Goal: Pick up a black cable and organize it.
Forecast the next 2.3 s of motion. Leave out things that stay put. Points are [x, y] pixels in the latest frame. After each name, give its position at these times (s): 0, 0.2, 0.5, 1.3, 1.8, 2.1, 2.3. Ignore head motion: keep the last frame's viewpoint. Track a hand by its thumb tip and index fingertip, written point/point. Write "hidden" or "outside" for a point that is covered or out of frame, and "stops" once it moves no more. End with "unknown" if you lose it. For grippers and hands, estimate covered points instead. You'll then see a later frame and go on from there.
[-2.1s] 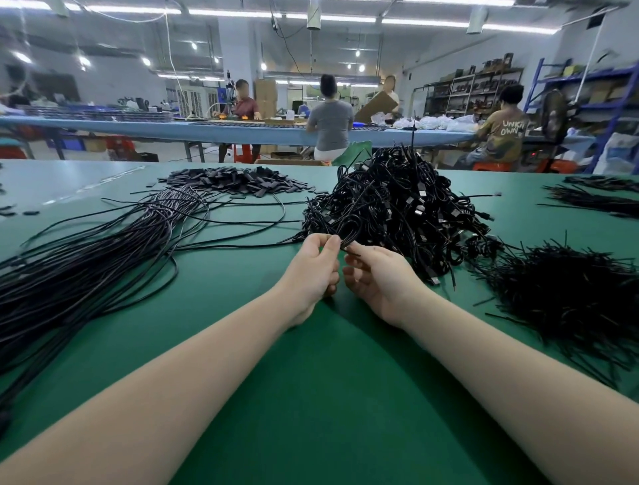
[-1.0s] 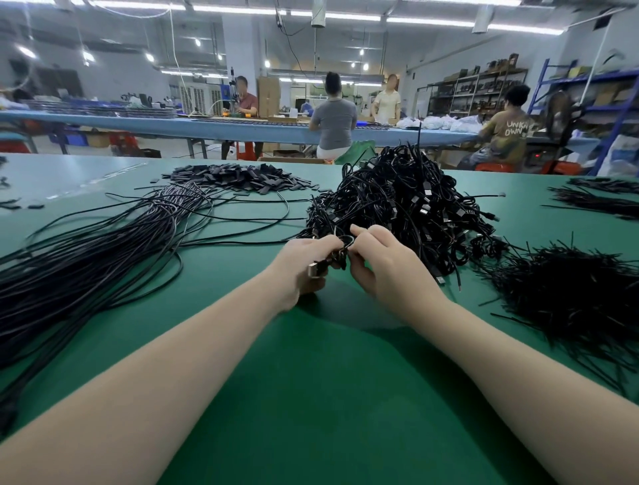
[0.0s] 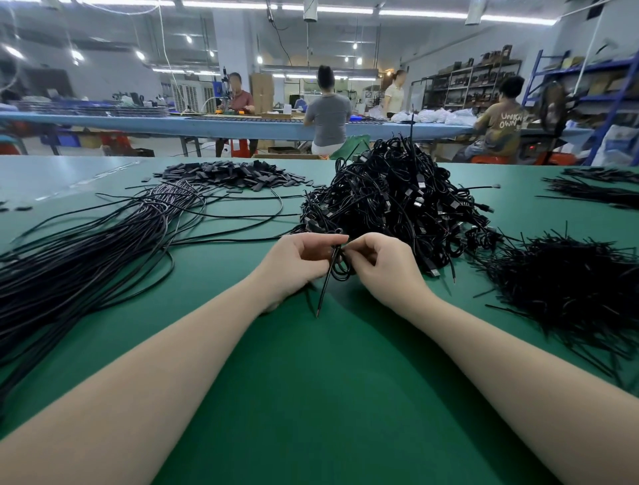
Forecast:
black USB cable: [338, 260] [338, 262] [330, 253] [337, 239] [321, 252] [331, 251] [334, 247]
left hand: [322, 266]/[350, 240] [329, 264]/[348, 238] [334, 235]/[327, 237] [341, 249]/[342, 246] [323, 236]/[332, 232] [332, 257]/[341, 233] [337, 238]/[339, 245]
right hand: [351, 252]/[342, 252] [351, 254]/[343, 253] [346, 249]/[340, 251] [349, 244]/[343, 245] [340, 247]/[339, 246] [348, 238]/[345, 235] [349, 237]/[347, 236]

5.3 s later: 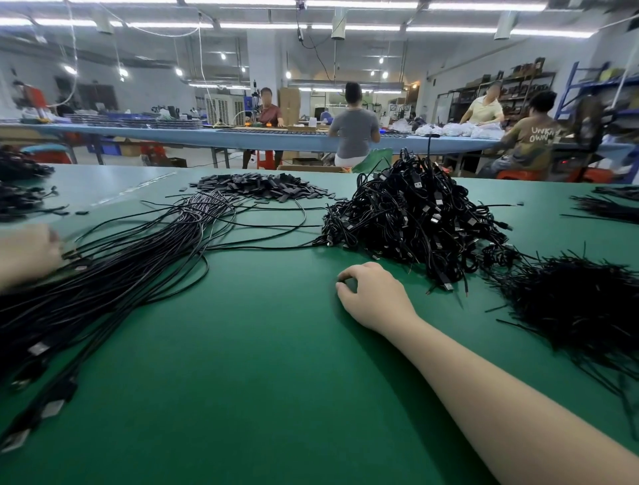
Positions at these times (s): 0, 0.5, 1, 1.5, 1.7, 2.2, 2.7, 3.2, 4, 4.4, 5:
black USB cable: hidden [210, 166] [388, 291] [340, 298] [327, 250] [312, 224] [334, 235] [330, 261] [338, 263] [334, 262] [348, 255]
right hand: [339, 281]/[338, 277] [354, 255]/[380, 210] [446, 256]/[434, 242] [376, 241]/[371, 256] [355, 262]/[355, 281] [331, 258]/[322, 262] [358, 235]/[353, 240] [377, 237]/[379, 258] [352, 243]/[337, 258] [342, 254]/[340, 259] [356, 247]/[348, 255]

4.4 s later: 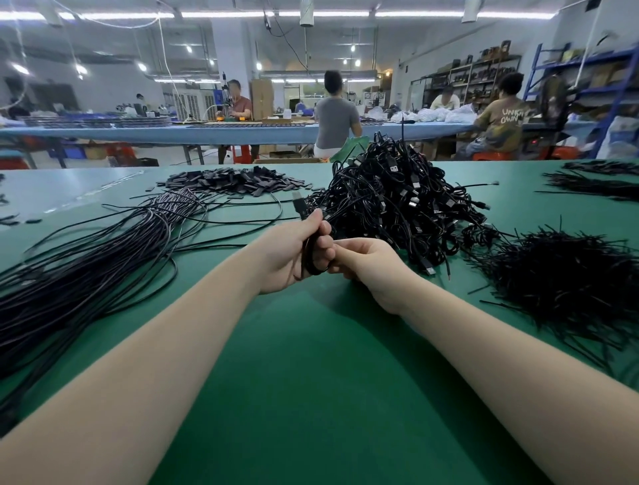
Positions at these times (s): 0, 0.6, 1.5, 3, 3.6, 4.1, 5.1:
black USB cable: [310, 255] [325, 246] [338, 229] [298, 231] [306, 229] [318, 234] [366, 227]
black twist tie: hidden hidden hidden [468, 262] [326, 224] [323, 235] [364, 236]
left hand: [320, 210]/[326, 230] [333, 207]/[349, 230] [320, 221]/[313, 210] [301, 237]/[301, 255] [311, 237]/[300, 259] [326, 246]/[308, 262] [367, 241]/[360, 253]
right hand: [318, 245]/[317, 252] [333, 237]/[324, 246] [347, 247]/[352, 260] [480, 272]/[481, 274] [333, 226]/[331, 224] [332, 234]/[328, 234] [362, 238]/[361, 238]

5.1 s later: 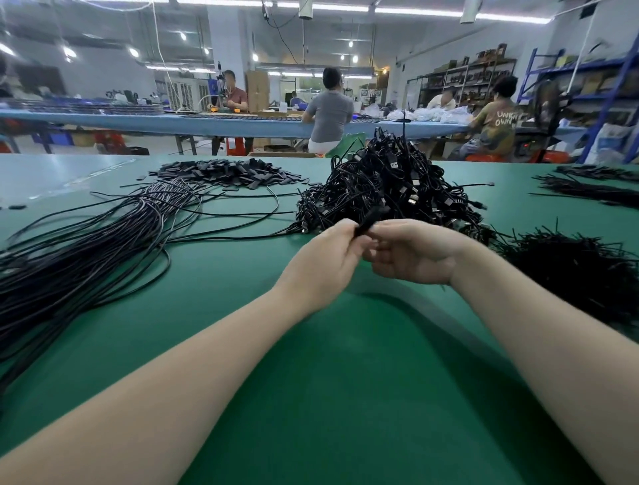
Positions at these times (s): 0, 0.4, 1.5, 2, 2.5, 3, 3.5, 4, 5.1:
black USB cable: [367, 222] [336, 221] [334, 239] [347, 237] [353, 236] [344, 245] [348, 238] [335, 242] [340, 229]
black twist tie: [365, 231] [338, 232] [339, 237] hidden hidden hidden hidden hidden hidden
left hand: [368, 236]/[360, 248] [333, 223]/[331, 228] [330, 231]/[335, 245] [336, 230]/[334, 258] [334, 250]/[351, 256] [330, 232]/[353, 218] [348, 242]/[344, 235] [329, 238]/[347, 222] [347, 238]/[340, 232]
right hand: [363, 233]/[362, 233] [338, 234]/[339, 236] [348, 233]/[347, 237] [356, 244]/[354, 238] [354, 244]/[346, 240] [356, 235]/[352, 233] [363, 238]/[361, 233] [359, 234]/[358, 236] [361, 230]/[357, 227]

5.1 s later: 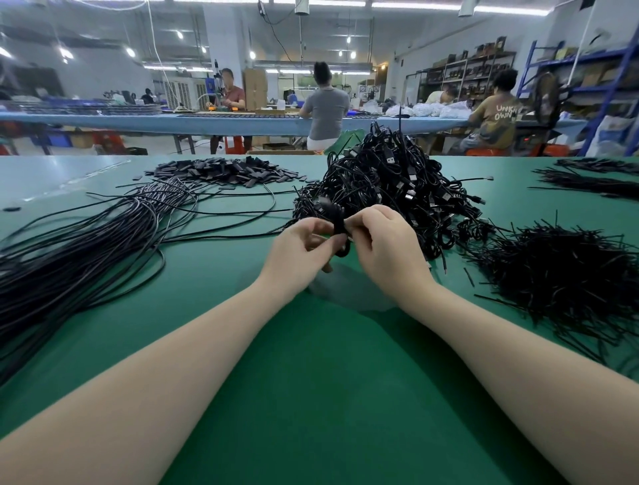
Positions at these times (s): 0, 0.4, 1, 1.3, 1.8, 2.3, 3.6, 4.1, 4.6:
black USB cable: [335, 226] [336, 235] [335, 247] [328, 238] [328, 233] [307, 239] hidden hidden hidden
left hand: [342, 234]/[335, 228] [330, 234]/[319, 215] [325, 244]/[335, 224] [336, 242]/[335, 232] [332, 222]/[336, 248] [316, 213]/[315, 254] [23, 262]/[6, 276] unknown
right hand: [357, 227]/[353, 223] [352, 228]/[351, 226] [348, 234]/[345, 233] [351, 234]/[345, 233] [355, 215]/[354, 229] [330, 242]/[328, 232] [316, 264]/[314, 260] [317, 265]/[315, 261] [335, 228]/[359, 184]

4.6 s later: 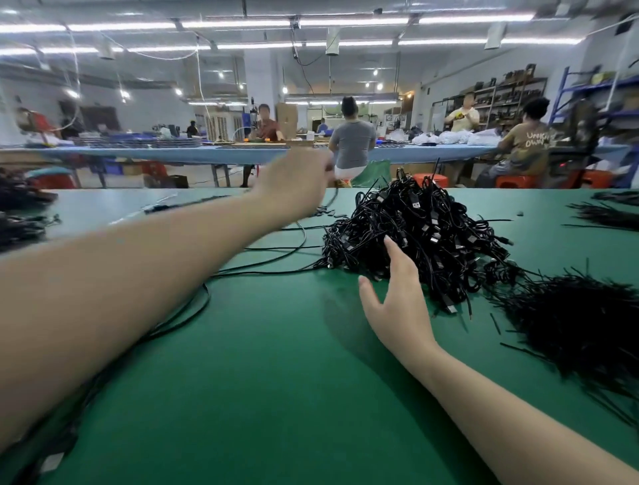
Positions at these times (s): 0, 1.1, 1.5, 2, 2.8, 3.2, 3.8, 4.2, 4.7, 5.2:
black USB cable: [195, 201] [324, 306] [348, 282] [312, 238] [333, 271] [330, 255] [348, 281] [353, 272] [361, 257] [370, 285]
left hand: [326, 167]/[321, 175] [278, 192]/[293, 197] [337, 246]/[335, 292] [313, 177]/[315, 203] [351, 237]/[366, 274] [329, 209]/[336, 219] [357, 252]/[366, 269] [370, 260]/[383, 274] [377, 259]/[391, 257] [354, 291]/[362, 283]
right hand: [362, 274]/[385, 235] [378, 266]/[373, 284] [366, 275]/[374, 298] [343, 284]/[337, 298] [369, 234]/[374, 265] [347, 273]/[333, 280] [344, 276]/[340, 283] [343, 281]/[344, 282] [364, 268]/[355, 275] [366, 289]/[374, 298]

